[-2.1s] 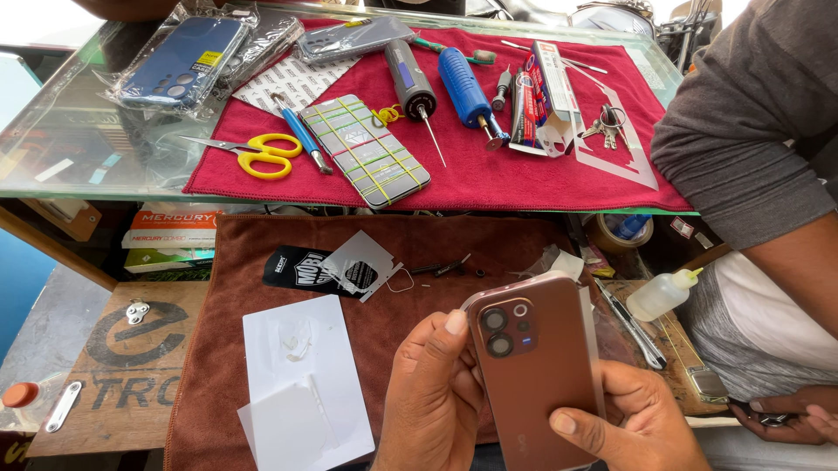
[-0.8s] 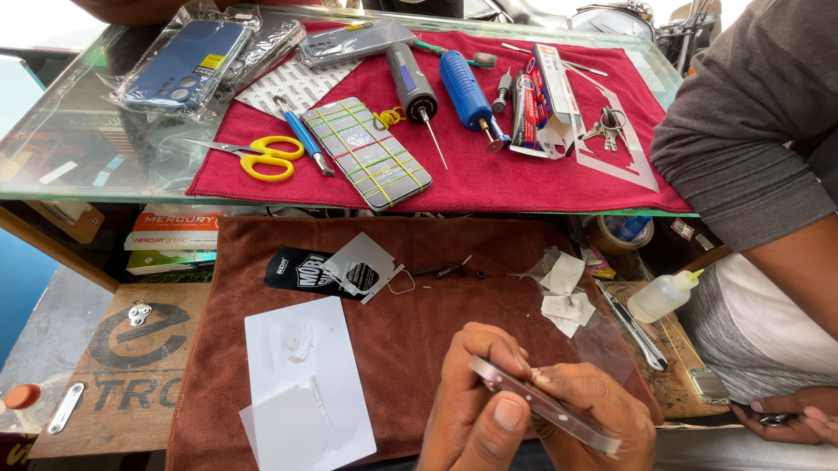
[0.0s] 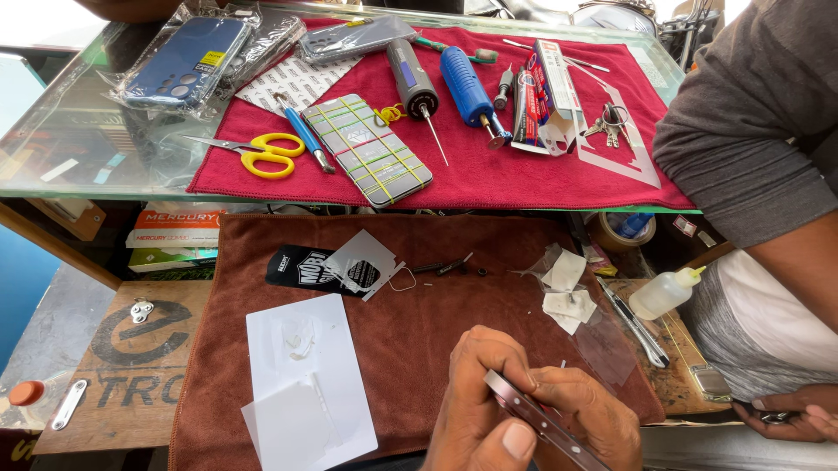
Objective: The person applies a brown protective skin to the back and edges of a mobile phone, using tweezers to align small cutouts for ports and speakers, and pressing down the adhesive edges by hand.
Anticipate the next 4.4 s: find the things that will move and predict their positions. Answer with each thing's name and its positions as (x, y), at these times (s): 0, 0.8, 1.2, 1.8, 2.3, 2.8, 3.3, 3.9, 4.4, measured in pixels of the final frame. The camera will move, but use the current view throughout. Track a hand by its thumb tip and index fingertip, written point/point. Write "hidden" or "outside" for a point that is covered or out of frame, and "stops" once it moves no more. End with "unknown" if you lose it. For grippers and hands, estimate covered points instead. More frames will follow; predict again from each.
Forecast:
brown mobile phone: (543, 421) (542, 418) (550, 411) (537, 389) (327, 344) (414, 378) (484, 391) (489, 331) (559, 345)
left hand: (522, 418)/(523, 380) (525, 408)/(526, 390) (550, 397)/(539, 371) (507, 362)/(511, 361) (260, 345)/(293, 337) (297, 321)/(371, 361) (300, 345)/(479, 287) (461, 321)/(468, 305) (445, 298)/(482, 361)
right hand: (523, 408)/(530, 386) (579, 439)/(572, 387) (567, 405)/(554, 399) (618, 386)/(569, 365) (587, 322)/(584, 310) (527, 326)/(503, 294) (568, 356)/(552, 265) (571, 349)/(552, 276) (558, 365)/(572, 336)

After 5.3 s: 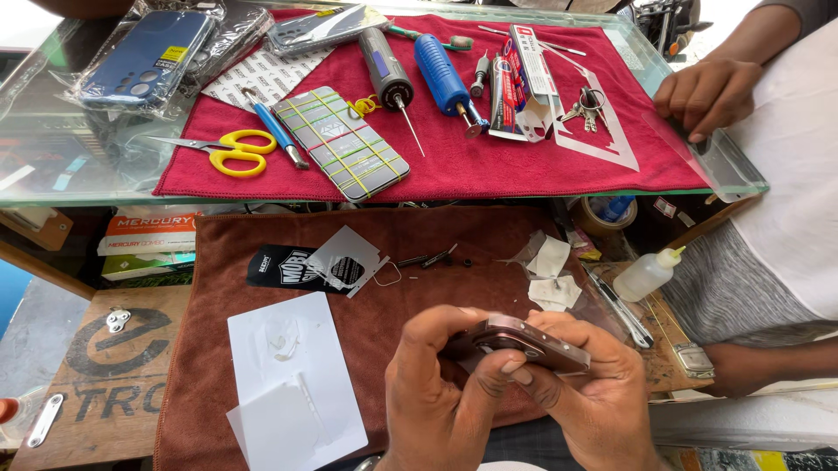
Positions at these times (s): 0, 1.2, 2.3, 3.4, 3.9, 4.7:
brown mobile phone: (517, 348) (475, 359) (483, 434) stops
red tweezers: (512, 363) (512, 363) (654, 341) (635, 386) (634, 390) (642, 423)
left hand: (518, 358)/(476, 318) (426, 335)/(458, 306) (446, 416)/(478, 381) (438, 420)/(474, 389) (440, 417)/(474, 387) (450, 427)/(471, 379)
right hand: (521, 374)/(523, 343) (482, 386)/(509, 345) (618, 399)/(624, 326) (572, 419)/(607, 362) (570, 426)/(607, 384) (585, 435)/(622, 403)

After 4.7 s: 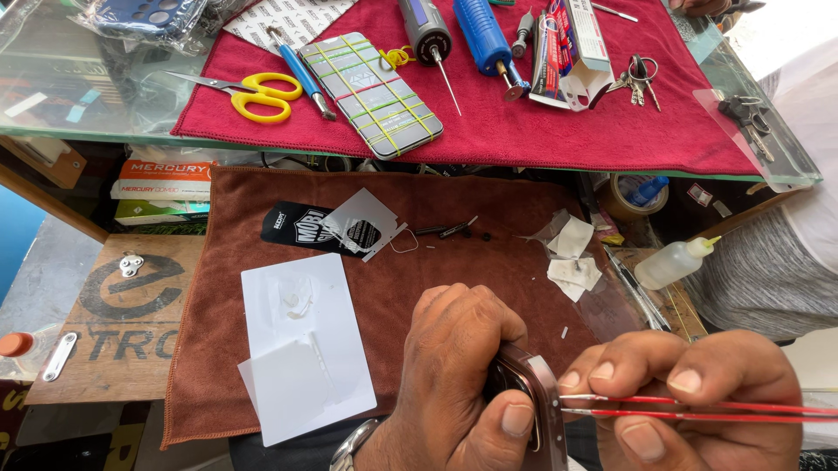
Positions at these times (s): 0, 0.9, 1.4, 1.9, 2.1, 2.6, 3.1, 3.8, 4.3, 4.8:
brown mobile phone: (534, 408) (545, 406) (541, 406) (548, 418) (549, 418) (545, 416) (547, 417) (546, 411) (545, 407) (481, 389)
red tweezers: (700, 409) (671, 446) (653, 439) (713, 366) (710, 364) (726, 373) (731, 377) (737, 413) (750, 415) (761, 351)
left hand: (519, 396)/(517, 350) (551, 405)/(513, 345) (543, 405)/(512, 349) (538, 418)/(531, 363) (549, 424)/(530, 363) (560, 410)/(526, 356) (550, 417)/(529, 356) (554, 411)/(526, 356) (547, 394)/(519, 349) (461, 350)/(472, 319)
right hand: (635, 417)/(682, 387) (619, 445)/(696, 411) (617, 453)/(689, 427) (647, 398)/(648, 353) (633, 396)/(642, 352) (635, 398)/(660, 359) (640, 398)/(655, 355) (644, 423)/(680, 398) (646, 406)/(683, 385) (622, 374)/(624, 354)

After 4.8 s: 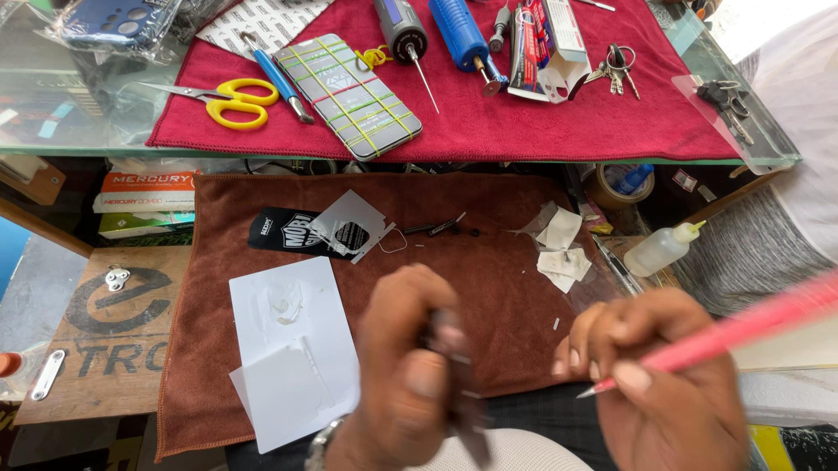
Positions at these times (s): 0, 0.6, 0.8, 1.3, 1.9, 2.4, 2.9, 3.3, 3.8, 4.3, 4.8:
brown mobile phone: (458, 386) (22, 408) (92, 377) (373, 341) (461, 384) (523, 388) (524, 388) (521, 387) (516, 387) (515, 377) (518, 362)
red tweezers: (720, 334) (475, 282) (479, 284) (493, 290) (517, 301) stops
white backing sheet with camera cutout: (351, 224) (351, 224) (332, 228) (359, 242) (570, 235) (530, 252) (540, 243) (567, 246) (576, 251) (580, 240) (585, 369)
left hand: (434, 348)/(451, 317) outside/(55, 309) (15, 317)/(152, 288) (341, 297)/(379, 291) (433, 384)/(461, 328) (527, 381)/(556, 297) (545, 364)/(556, 298) (535, 352)/(539, 316) (524, 346)/(524, 294) (521, 339)/(525, 295) (523, 333)/(501, 314)
right hand: (603, 364)/(603, 344) (460, 280)/(467, 264) (369, 223)/(375, 228) (410, 256)/(404, 235) (622, 309)/(631, 245) (571, 332)/(565, 288) (572, 358)/(573, 294) (575, 347)/(608, 316) (581, 355)/(614, 326) (578, 353)/(607, 323) (562, 351)/(586, 341)

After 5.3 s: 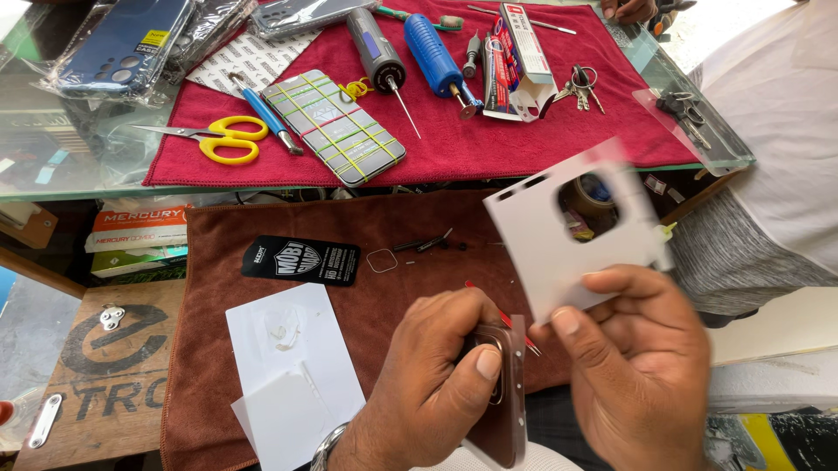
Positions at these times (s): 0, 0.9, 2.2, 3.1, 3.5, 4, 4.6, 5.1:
brown mobile phone: (498, 392) (506, 368) (494, 351) (498, 355) (505, 369) (507, 377) (518, 377) (515, 385)
red tweezers: (504, 318) (504, 318) hidden hidden hidden (556, 269) (650, 305) (622, 305)
white backing sheet with camera cutout: hidden (564, 254) (594, 275) (549, 230) (541, 234) stops
left hand: (498, 358)/(487, 351) (508, 352)/(481, 316) (512, 341)/(482, 308) (488, 328)/(470, 319) (489, 338)/(478, 323) (504, 360)/(480, 327) (515, 367)/(480, 330) (515, 366)/(484, 338)
right hand: (570, 317)/(593, 280) (563, 327)/(561, 291) (549, 353)/(571, 324) (555, 264)/(551, 252) (494, 340)/(494, 326) (561, 284)/(553, 264) (629, 312)/(607, 302) (608, 313)/(587, 301)

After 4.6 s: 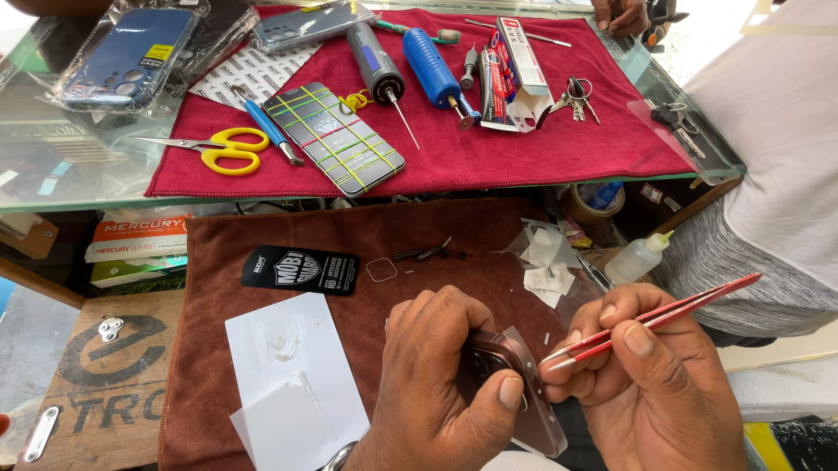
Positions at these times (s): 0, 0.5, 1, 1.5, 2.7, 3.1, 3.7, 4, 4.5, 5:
brown mobile phone: (521, 390) (519, 398) (516, 402) (514, 403) (515, 404) (513, 404) (497, 389) (503, 390) (482, 385) (508, 382)
red tweezers: (652, 321) (624, 321) (613, 322) (662, 346) (506, 299) (587, 287) (473, 296) stops
left hand: (518, 380)/(484, 342) (518, 379)/(488, 350) (522, 378)/(491, 352) (510, 365)/(491, 351) (519, 388)/(492, 361) (524, 391)/(491, 351) (508, 377)/(480, 338) (517, 389)/(482, 341) (493, 380)/(463, 338) (522, 378)/(485, 333)
right hand: (632, 326)/(610, 316) (612, 327)/(591, 314) (601, 324)/(581, 320) (631, 355)/(618, 338) (524, 317)/(519, 298) (593, 292)/(571, 286) (516, 314)/(505, 307) (558, 365)/(540, 362) (564, 282)/(558, 275) (558, 316)/(547, 319)

